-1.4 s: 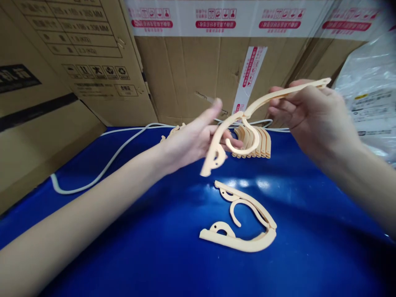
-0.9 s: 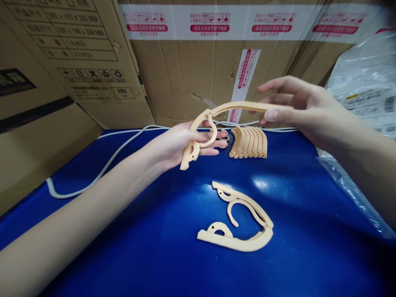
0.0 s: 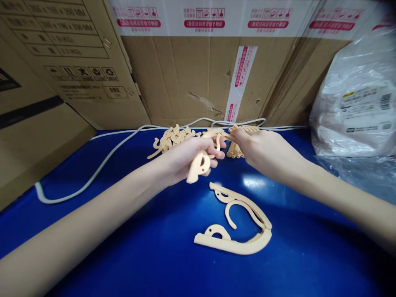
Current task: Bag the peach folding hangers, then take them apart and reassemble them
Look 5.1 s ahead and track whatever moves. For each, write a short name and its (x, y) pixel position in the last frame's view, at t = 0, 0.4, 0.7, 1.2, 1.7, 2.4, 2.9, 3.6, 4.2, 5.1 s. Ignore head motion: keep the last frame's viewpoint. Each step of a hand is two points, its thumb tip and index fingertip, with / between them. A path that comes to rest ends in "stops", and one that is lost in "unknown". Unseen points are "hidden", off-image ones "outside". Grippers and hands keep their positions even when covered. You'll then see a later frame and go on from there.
peach folding hanger: (212, 142) (215, 137) (228, 128) (233, 128) (223, 139) (227, 127) (244, 106) (282, 135) (227, 149) hidden
curved peach hanger arm: hidden (254, 116) (254, 123) (252, 128) hidden hidden hidden hidden hidden hidden
left hand: (219, 156)/(225, 145) (223, 151)/(229, 143) (238, 135)/(240, 129) (240, 138)/(244, 132) (237, 86)/(243, 119) (233, 117)/(210, 133) (214, 106)/(209, 123) (221, 130)/(215, 131) (223, 136)/(229, 148) (184, 131)/(179, 126)
right hand: (244, 147)/(234, 144) (258, 119)/(252, 120) (251, 129)/(250, 127) (249, 130)/(245, 125) (242, 101)/(238, 124) (223, 144)/(224, 134) (242, 114)/(242, 113) (270, 93)/(260, 91) (235, 138)/(239, 138) (255, 136)/(255, 140)

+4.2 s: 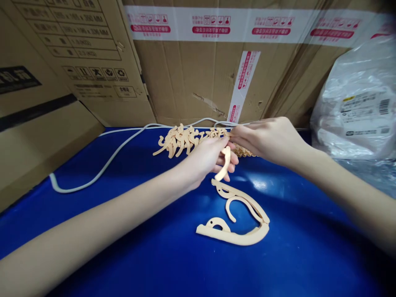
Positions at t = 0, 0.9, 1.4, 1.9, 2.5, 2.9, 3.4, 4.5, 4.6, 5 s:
curved peach hanger arm: hidden (253, 131) (243, 139) (243, 139) (242, 136) (244, 137) (244, 135) (242, 140) stops
left hand: (226, 135)/(231, 145) (188, 130)/(184, 125) (233, 161)/(237, 146) (235, 161)/(239, 147) (244, 140)/(243, 139) (246, 144)/(247, 144) (243, 144)/(245, 139) (244, 152)/(246, 141) stops
right hand: (237, 137)/(240, 137) (256, 136)/(256, 140) (254, 147)/(247, 147) unknown

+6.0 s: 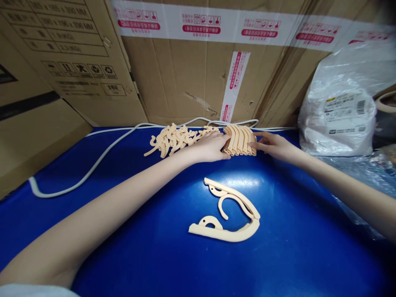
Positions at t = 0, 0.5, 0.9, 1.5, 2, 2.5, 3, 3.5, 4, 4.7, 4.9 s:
peach folding hanger: (233, 212) (233, 212) (233, 212) (233, 214) (232, 178) (308, 162) (219, 135) (203, 154) (196, 168) (196, 164) (199, 163)
peach hanger end clip: hidden hidden hidden hidden (204, 174) (176, 136) hidden hidden hidden hidden hidden
curved peach hanger arm: hidden hidden hidden hidden hidden hidden hidden hidden (255, 130) (248, 135) (248, 135)
left hand: (229, 157)/(232, 142) (239, 156)/(234, 138) (237, 155)/(233, 137) (216, 173)/(216, 159) (207, 148)/(206, 159) (177, 120)/(173, 134) (209, 129)/(224, 156) (209, 146)/(220, 149) (222, 148)/(210, 160) (227, 142)/(205, 156) (220, 134)/(206, 154)
right hand: (247, 144)/(249, 136) (247, 144)/(250, 136) (247, 143)/(251, 136) (220, 190)/(220, 191) (218, 150)/(220, 151) (232, 120)/(231, 136) (255, 110)/(264, 104) (233, 147)/(225, 148) (248, 122)/(252, 131) (245, 131)/(246, 138) (244, 127)/(243, 132)

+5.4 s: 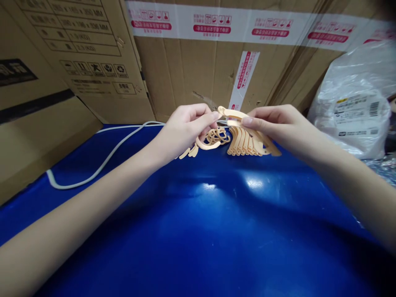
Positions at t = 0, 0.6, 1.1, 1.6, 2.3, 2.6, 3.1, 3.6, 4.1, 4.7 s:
peach folding hanger: (235, 120) (245, 123) (296, 170) (281, 155) (227, 146) hidden hidden hidden hidden hidden
peach hanger hook: (207, 142) (210, 147) (214, 131) (218, 132) hidden hidden hidden hidden hidden hidden
peach hanger end clip: hidden hidden hidden hidden (218, 164) (232, 142) (190, 135) hidden hidden hidden
curved peach hanger arm: hidden hidden hidden hidden hidden (260, 154) (271, 121) (257, 137) hidden hidden
left hand: (219, 114)/(214, 131) (221, 117)/(206, 134) (217, 120)/(210, 136) (226, 122)/(220, 134) (226, 134)/(228, 151) (234, 139)/(227, 153) (191, 120)/(187, 124) (207, 150)/(208, 148) (210, 179)/(211, 179) (205, 179)/(206, 179)
right hand: (238, 121)/(241, 133) (246, 127)/(246, 122) (238, 134)/(243, 150) (274, 100)/(264, 104) (233, 141)/(234, 143) (238, 134)/(245, 148) (269, 121)/(271, 121) (261, 145)/(257, 142) (261, 148)/(251, 144) (260, 147)/(252, 144)

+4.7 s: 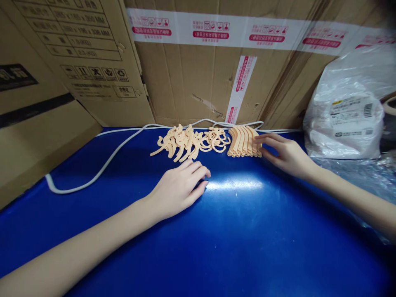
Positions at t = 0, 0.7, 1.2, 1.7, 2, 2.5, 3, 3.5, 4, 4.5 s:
left hand: (207, 181)/(208, 181) (214, 198)/(214, 172) stops
right hand: (261, 149)/(252, 145) (228, 196)/(216, 174) unknown

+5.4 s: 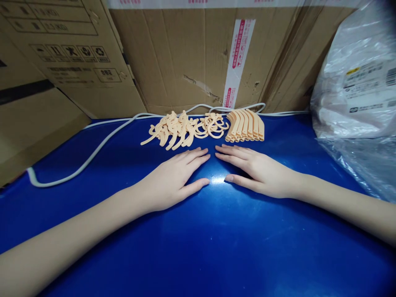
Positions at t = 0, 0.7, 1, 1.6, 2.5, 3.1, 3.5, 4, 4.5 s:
pair of curved peach hanger arms: hidden (259, 125) (259, 125) (256, 124) (254, 122) (219, 180) (222, 184) (224, 193) (219, 190)
right hand: (225, 180)/(213, 156) (254, 110)/(259, 105) (245, 114)/(263, 110) (249, 119)/(258, 111) (254, 122)/(249, 101) (232, 189)/(222, 183) (238, 193)/(238, 187) (239, 201)/(238, 195) (234, 200)/(229, 184)

